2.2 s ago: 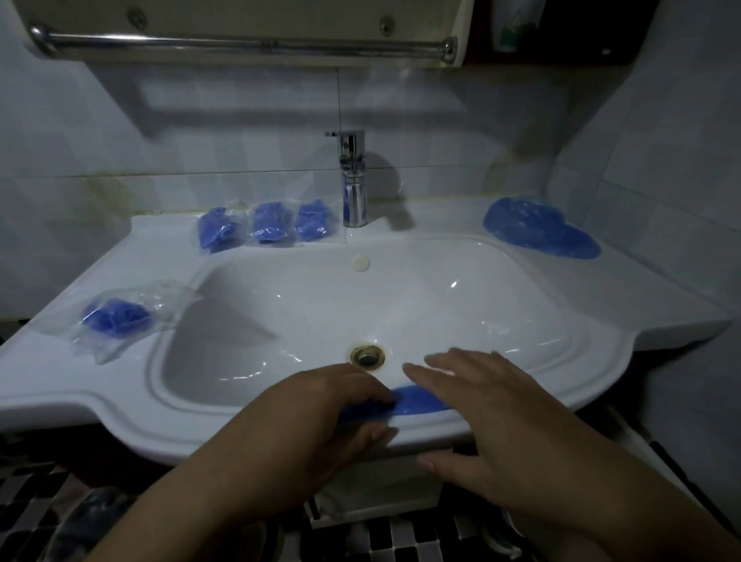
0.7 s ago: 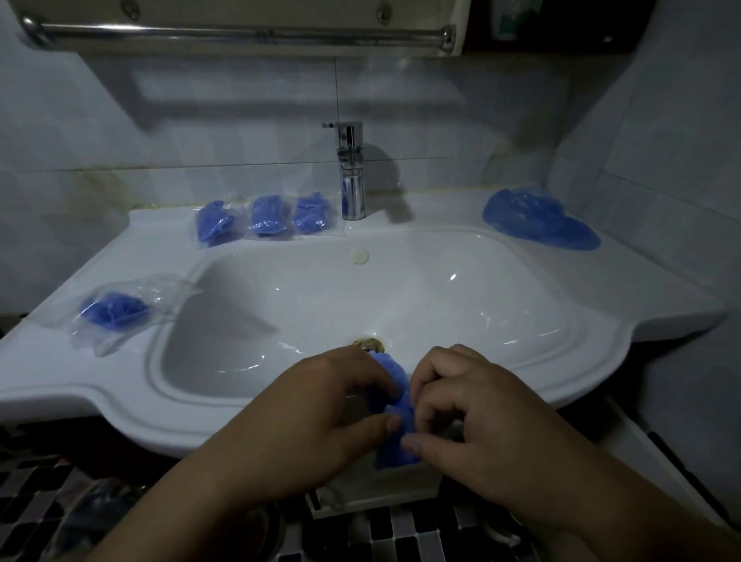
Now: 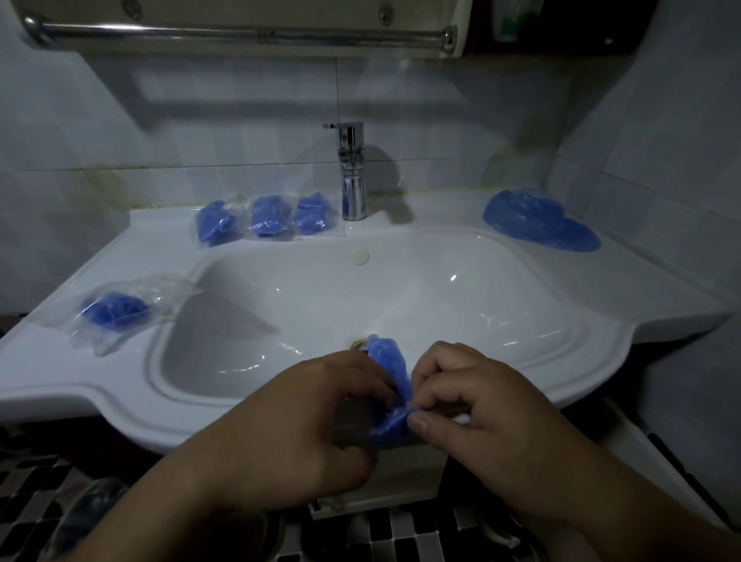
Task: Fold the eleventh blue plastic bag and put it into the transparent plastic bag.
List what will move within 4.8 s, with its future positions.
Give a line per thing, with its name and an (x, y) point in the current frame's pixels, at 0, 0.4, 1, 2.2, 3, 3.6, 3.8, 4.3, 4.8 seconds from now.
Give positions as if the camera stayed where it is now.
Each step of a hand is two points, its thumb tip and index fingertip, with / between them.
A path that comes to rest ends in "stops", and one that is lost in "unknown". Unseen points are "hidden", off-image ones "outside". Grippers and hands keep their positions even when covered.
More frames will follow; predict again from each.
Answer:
blue plastic bag: (390, 392) (394, 386) (393, 382) (401, 388) (399, 397) (393, 405) (393, 397) (392, 389) (348, 343)
left hand: (385, 483)/(407, 443) (395, 403)/(398, 406) (397, 424)/(401, 426) (401, 392)/(404, 396) (392, 390)/(387, 391) (400, 409)/(384, 400) (386, 372)/(373, 386) (401, 392)/(389, 380) (339, 344)/(339, 346)
right hand: (406, 421)/(413, 433) (398, 414)/(421, 410) (412, 413)/(422, 429) (402, 402)/(424, 399) (409, 397)/(404, 388) (398, 411)/(403, 415) (395, 381)/(388, 367) (382, 394)/(372, 381) (345, 347)/(341, 334)

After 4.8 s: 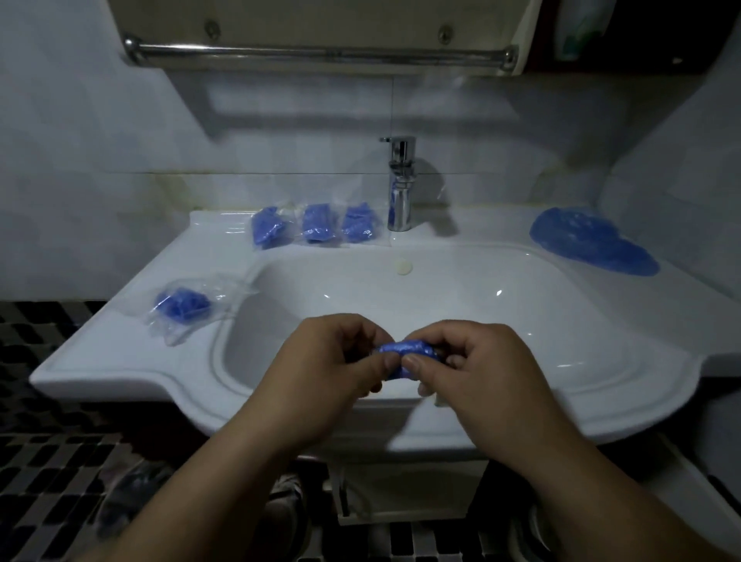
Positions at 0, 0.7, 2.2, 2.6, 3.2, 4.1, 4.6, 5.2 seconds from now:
blue plastic bag: (406, 353) (393, 360) (459, 314) (489, 305) (449, 353) hidden hidden (230, 282)
transparent plastic bag: (185, 306) (106, 301) (417, 330) (406, 339) (415, 357) (421, 378) (411, 344) (241, 300)
left hand: (398, 353)/(398, 356) (197, 316)/(184, 285) (426, 346)/(434, 321) (410, 336)/(404, 332) (442, 371)/(445, 347) (435, 359)/(447, 354) (442, 381)/(429, 313) (250, 286)/(227, 298)
right hand: (404, 357)/(399, 344) (394, 365)/(385, 354) (452, 327)/(450, 300) (477, 315)/(480, 284) (442, 356)/(439, 346) (426, 379)/(399, 291) (437, 347)/(424, 279) (411, 341)/(402, 307)

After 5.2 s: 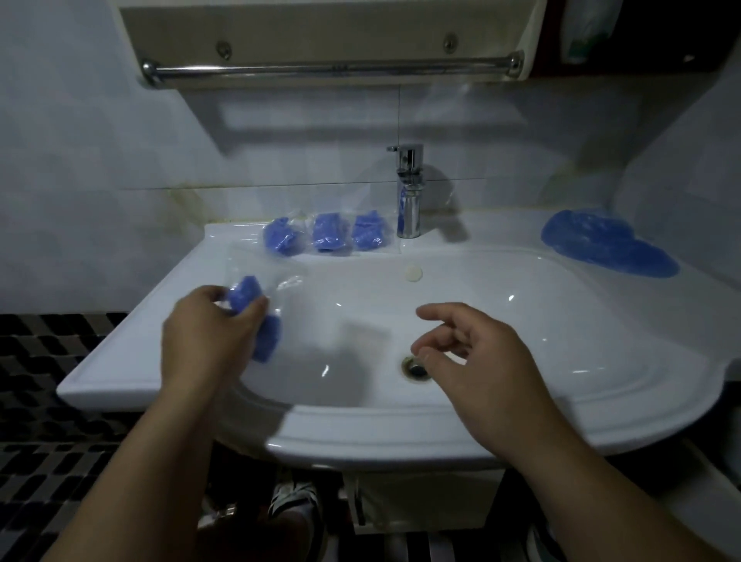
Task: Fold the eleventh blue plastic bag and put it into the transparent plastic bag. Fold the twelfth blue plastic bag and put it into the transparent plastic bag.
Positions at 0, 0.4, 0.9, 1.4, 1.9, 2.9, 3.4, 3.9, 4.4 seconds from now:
blue plastic bag: (244, 293) (229, 296) (210, 300) stops
transparent plastic bag: (255, 311) (235, 315) (211, 320) stops
blue plastic bag: (603, 245) (603, 245) (603, 245) (591, 240) (442, 283) (471, 326) (528, 373) (540, 429) (533, 413)
left hand: (263, 296)/(242, 309) (243, 282)/(208, 259) (451, 295)/(435, 255) (442, 303)/(430, 275) (423, 264)/(441, 282) (399, 288)/(392, 295) (395, 412)/(449, 296) (451, 455)/(471, 444) (456, 410)/(443, 423)
right hand: (423, 349)/(413, 315) (416, 354)/(403, 327) (549, 300)/(558, 271) (600, 281)/(609, 286) (436, 387)/(427, 361) (542, 315)/(528, 302) (567, 337)/(563, 302) (553, 384)/(554, 389) (565, 478)/(529, 401)

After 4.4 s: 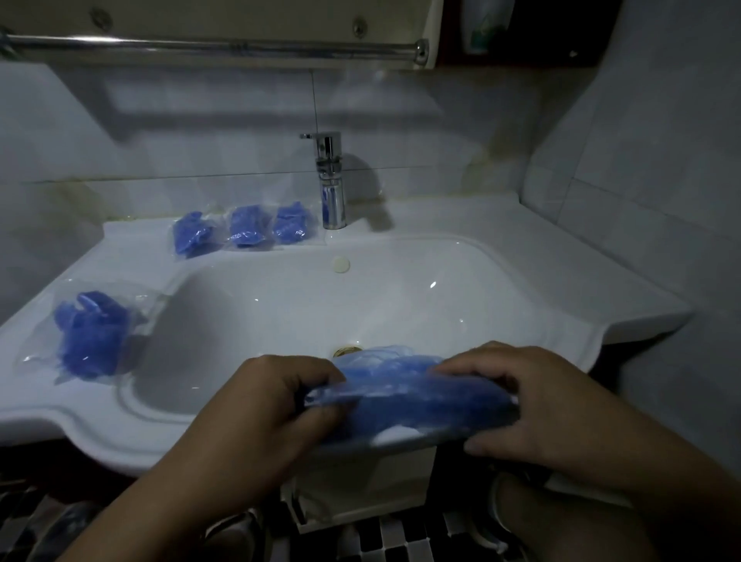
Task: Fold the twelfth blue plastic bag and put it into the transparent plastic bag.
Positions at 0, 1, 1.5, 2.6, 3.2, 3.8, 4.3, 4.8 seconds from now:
blue plastic bag: (408, 396) (384, 394) (418, 387) (381, 405) (412, 405) (373, 392) (384, 395) (436, 371)
left hand: (352, 401)/(343, 415) (336, 348)/(334, 319) (356, 400)/(364, 406) (393, 463)/(391, 341) (376, 431)/(361, 438) (318, 384)/(314, 370) (408, 420)/(396, 336) (389, 456)/(392, 392)
right hand: (462, 451)/(429, 382) (433, 336)/(433, 324) (455, 319)/(461, 314) (400, 366)/(412, 401) (437, 462)/(413, 392) (428, 357)/(425, 359) (429, 357)/(423, 343) (337, 448)/(333, 352)

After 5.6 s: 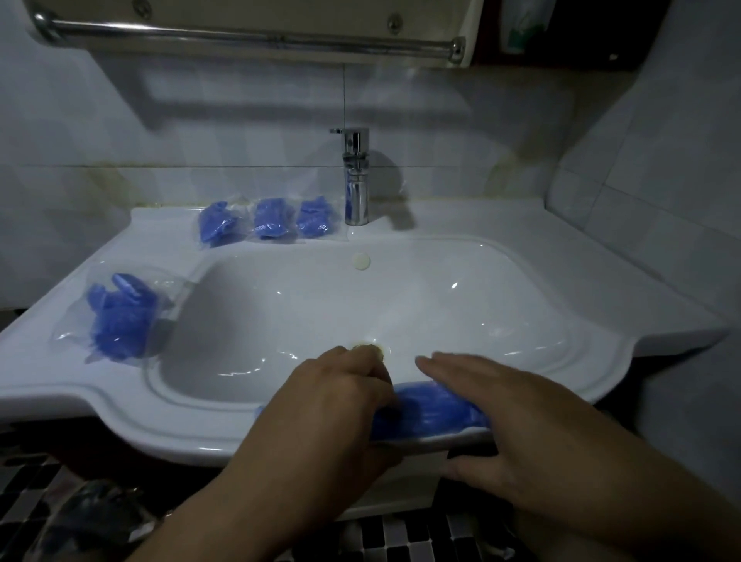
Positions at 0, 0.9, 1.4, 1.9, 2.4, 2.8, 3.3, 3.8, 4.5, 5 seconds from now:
blue plastic bag: (415, 410) (393, 403) (364, 402) (415, 398) (383, 408) (395, 402) (406, 398) (405, 447) (415, 466) (412, 469)
left hand: (401, 463)/(401, 423) (361, 375)/(360, 376) (297, 370)/(311, 335) (436, 468)/(432, 354) (390, 481)/(396, 379) (400, 478)/(401, 366) (392, 462)/(409, 388) (394, 420)/(405, 409) (395, 472)/(420, 420) (407, 442)/(408, 405)
right hand: (423, 465)/(404, 344) (414, 373)/(428, 368) (411, 374)/(425, 360) (421, 386)/(419, 359) (371, 472)/(363, 363) (411, 448)/(401, 365) (417, 413)/(414, 397) (415, 397)/(395, 396) (411, 447)/(414, 451) (417, 492)/(412, 474)

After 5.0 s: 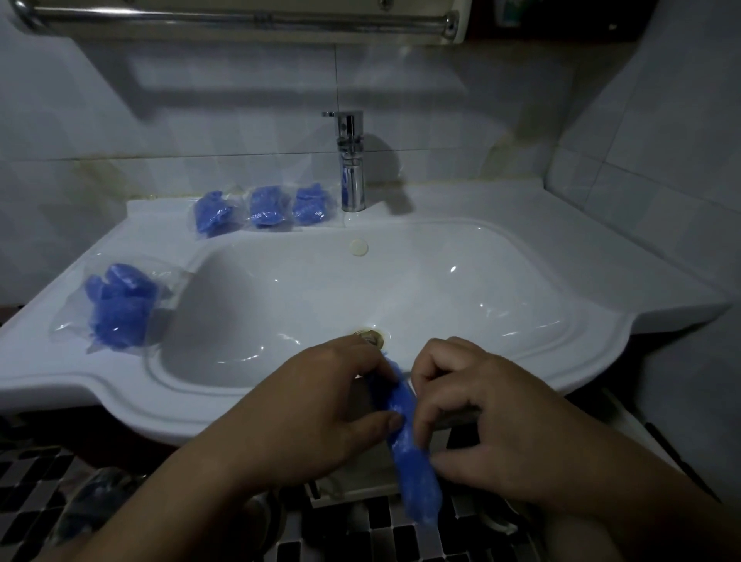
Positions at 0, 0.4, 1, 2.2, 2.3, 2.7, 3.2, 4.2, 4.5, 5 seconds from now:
blue plastic bag: (410, 446) (402, 406) (403, 414) (397, 372) (394, 361) (398, 369) (393, 366) (398, 383) (394, 378) (399, 392)
left hand: (405, 420)/(405, 385) (410, 481)/(403, 419) (406, 408)/(405, 384) (399, 421)/(410, 417) (418, 406)/(415, 414) (414, 398)/(412, 400) (424, 399)/(406, 411) (395, 385)/(389, 383) (401, 367)/(389, 373) (396, 386)/(394, 379)
right hand: (414, 468)/(409, 450) (419, 436)/(443, 439) (403, 448)/(403, 430) (410, 412)/(413, 418) (415, 403)/(414, 416) (399, 393)/(407, 396) (413, 399)/(414, 403) (407, 397)/(404, 381) (399, 382)/(399, 394) (406, 376)/(415, 407)

